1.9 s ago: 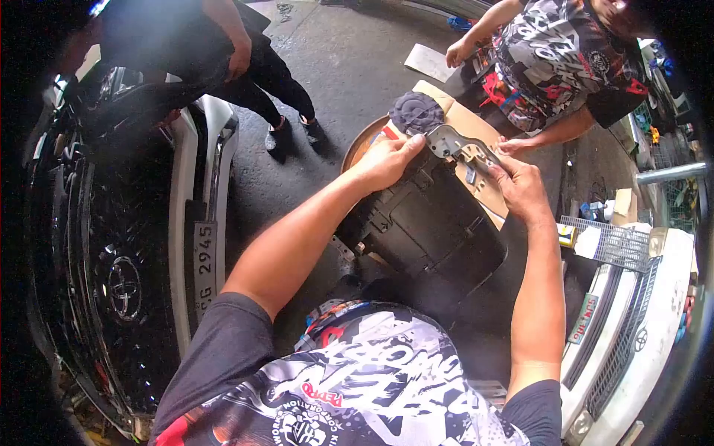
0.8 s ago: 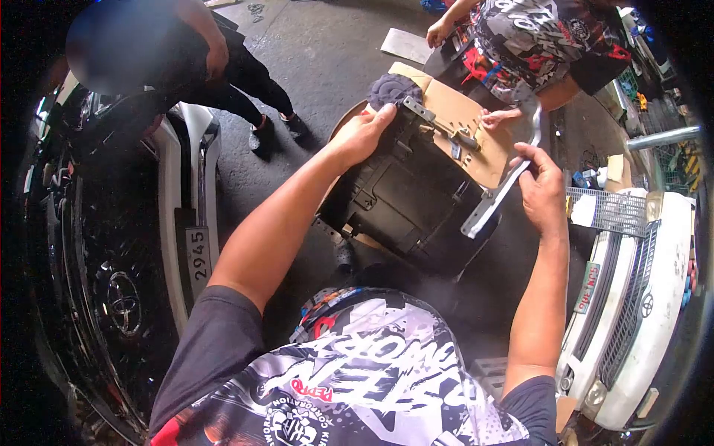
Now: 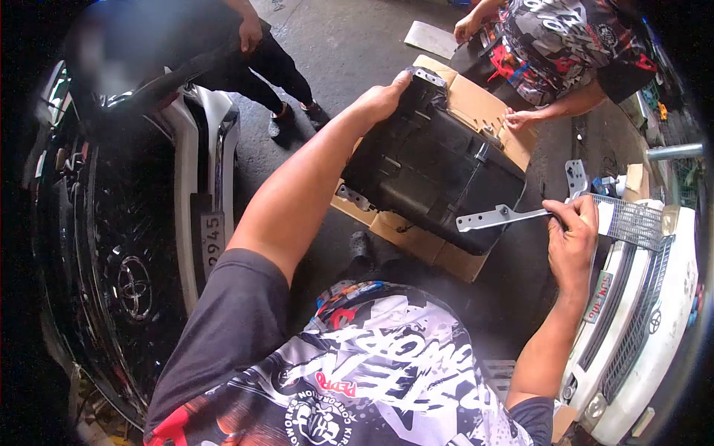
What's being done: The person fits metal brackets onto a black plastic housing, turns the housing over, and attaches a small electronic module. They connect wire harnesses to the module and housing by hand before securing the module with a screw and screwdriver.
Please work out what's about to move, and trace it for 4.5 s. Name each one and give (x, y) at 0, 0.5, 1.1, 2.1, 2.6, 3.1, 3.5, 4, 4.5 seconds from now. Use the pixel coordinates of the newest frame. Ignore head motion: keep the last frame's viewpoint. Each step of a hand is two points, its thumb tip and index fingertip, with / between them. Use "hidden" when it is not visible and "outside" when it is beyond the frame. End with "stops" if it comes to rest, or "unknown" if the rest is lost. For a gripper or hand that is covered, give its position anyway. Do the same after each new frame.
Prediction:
black plastic housing: (435, 169) (439, 165) (450, 159) (451, 158) (447, 152) (444, 158) (446, 156) stops
long bent metal bracket: (535, 212) (503, 204) (495, 187) (498, 186) (475, 192) (497, 151) (518, 127) (531, 138) (486, 195)
left hand: (407, 72)/(400, 100) (422, 69)/(409, 92) (436, 64)/(426, 81) (433, 64)/(423, 83) (434, 64)/(420, 80) (437, 67)/(424, 82) (433, 63)/(421, 78) (433, 62)/(418, 81) (432, 65)/(417, 84)
right hand: (552, 220)/(551, 204) (512, 217)/(506, 206) (502, 191)/(495, 187) (504, 189)/(495, 186) (479, 190)/(472, 194) (502, 152)/(488, 164) (517, 131)/(506, 129) (529, 145)/(520, 136) (495, 210)/(485, 194)

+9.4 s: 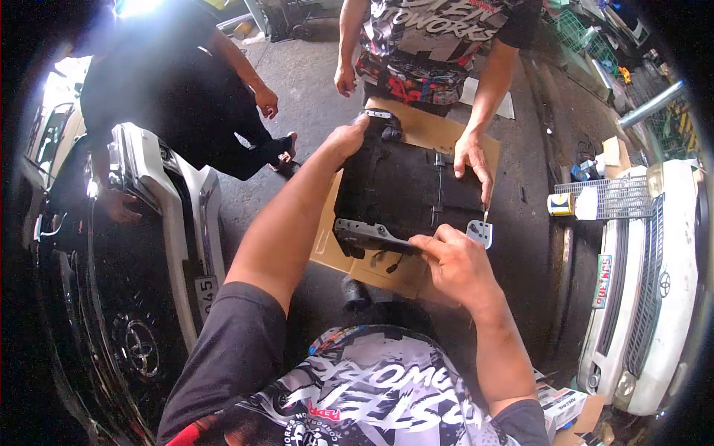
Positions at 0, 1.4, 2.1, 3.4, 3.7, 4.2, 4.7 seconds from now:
black plastic housing: (407, 187) (404, 189) (404, 191) (382, 208) (372, 210) (378, 196) (383, 189)
long bent metal bracket: (413, 244) (415, 226) (414, 225) (411, 243) (409, 240) (409, 231) (399, 243)
left hand: (367, 114)/(358, 139) (369, 115)/(357, 133) (369, 113)/(369, 134) (337, 232)/(343, 216) (324, 241)/(317, 206) (342, 239)/(330, 204) (353, 260)/(335, 212)
right hand: (432, 251)/(418, 241) (424, 233)/(415, 224) (417, 231)/(415, 227) (362, 238)/(372, 222) (363, 236)/(372, 220) (368, 235)/(370, 215) (373, 255)/(368, 236)

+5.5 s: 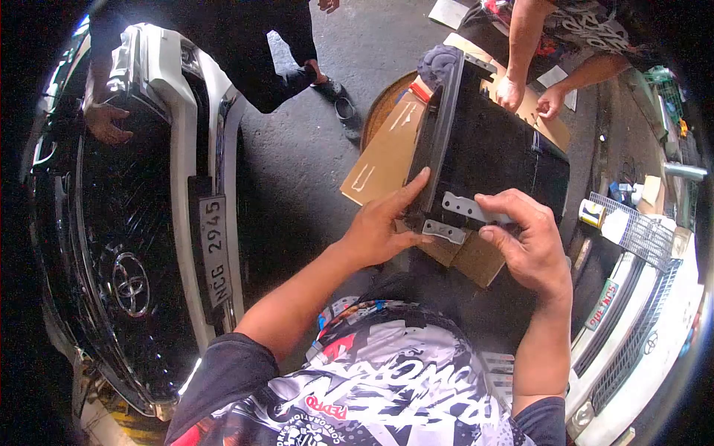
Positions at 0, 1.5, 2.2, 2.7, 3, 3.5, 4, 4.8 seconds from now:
black plastic housing: (489, 156) (500, 186) (494, 199) (523, 208) (511, 220) (513, 229) stops
long bent metal bracket: (508, 220) (568, 166) (563, 147) (555, 155) (557, 186) (573, 203) (572, 198) (572, 204)
left hand: (426, 242)/(422, 169) (409, 258)/(424, 200) (396, 275)/(421, 224) (467, 234)/(470, 163) (445, 242)/(466, 183) (446, 238)/(469, 181) (446, 239)/(468, 181) (445, 244)/(465, 185)
right hand: (484, 234)/(482, 201) (551, 169)/(557, 142) (538, 142)/(539, 118) (527, 155)/(529, 129) (540, 193)/(545, 170) (547, 200)/(549, 191) (543, 191)/(541, 178) (544, 198)/(543, 186)

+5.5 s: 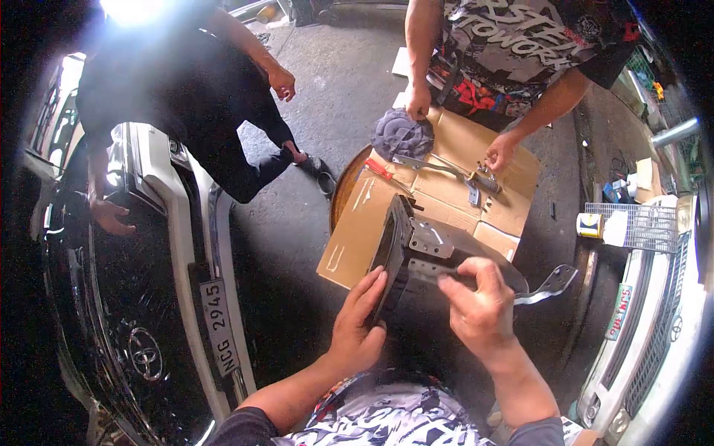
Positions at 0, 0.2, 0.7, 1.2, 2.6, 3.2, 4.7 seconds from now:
black plastic housing: (435, 299) (435, 300) (440, 304) (437, 289) (437, 273) (439, 277) (435, 263)
long bent metal bracket: (491, 290) (488, 295) (495, 297) (495, 294) (434, 363) (434, 365) (405, 331)
left hand: (374, 326)/(384, 275) (374, 326)/(385, 275) (375, 326)/(385, 276) (393, 311)/(386, 256) (411, 246)/(406, 205) (411, 249)/(406, 207) (414, 223)/(401, 188)
right hand: (454, 291)/(447, 280) (451, 298)/(445, 288) (459, 296)/(452, 284) (465, 294)/(455, 286) (409, 360)/(399, 352) (409, 363)/(398, 355) (403, 339)/(403, 328)

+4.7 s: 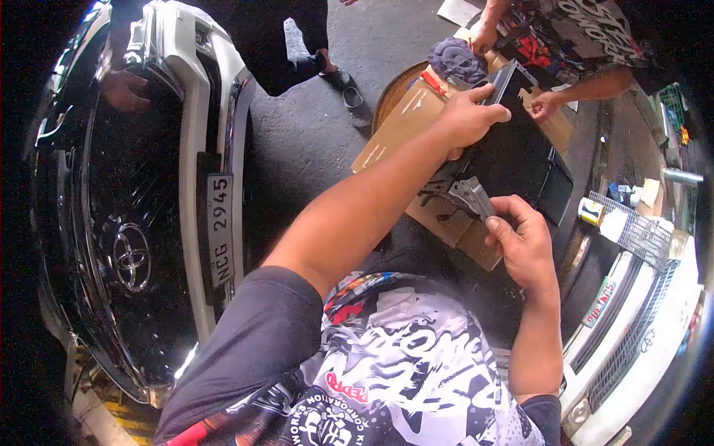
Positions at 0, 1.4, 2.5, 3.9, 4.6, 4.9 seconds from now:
long bent metal bracket: (491, 214) (491, 234) (488, 253) (561, 255) (517, 203) (522, 192)
left hand: (507, 116)/(487, 90) (502, 118)/(487, 93) (483, 124)/(484, 99) (490, 116)/(486, 93) (489, 116)/(481, 91) (492, 125)/(490, 97)
right hand: (489, 222)/(486, 212) (474, 230)/(473, 221) (457, 242)/(453, 235) (617, 255)/(606, 247) (537, 254)/(540, 243) (533, 230)/(537, 222)

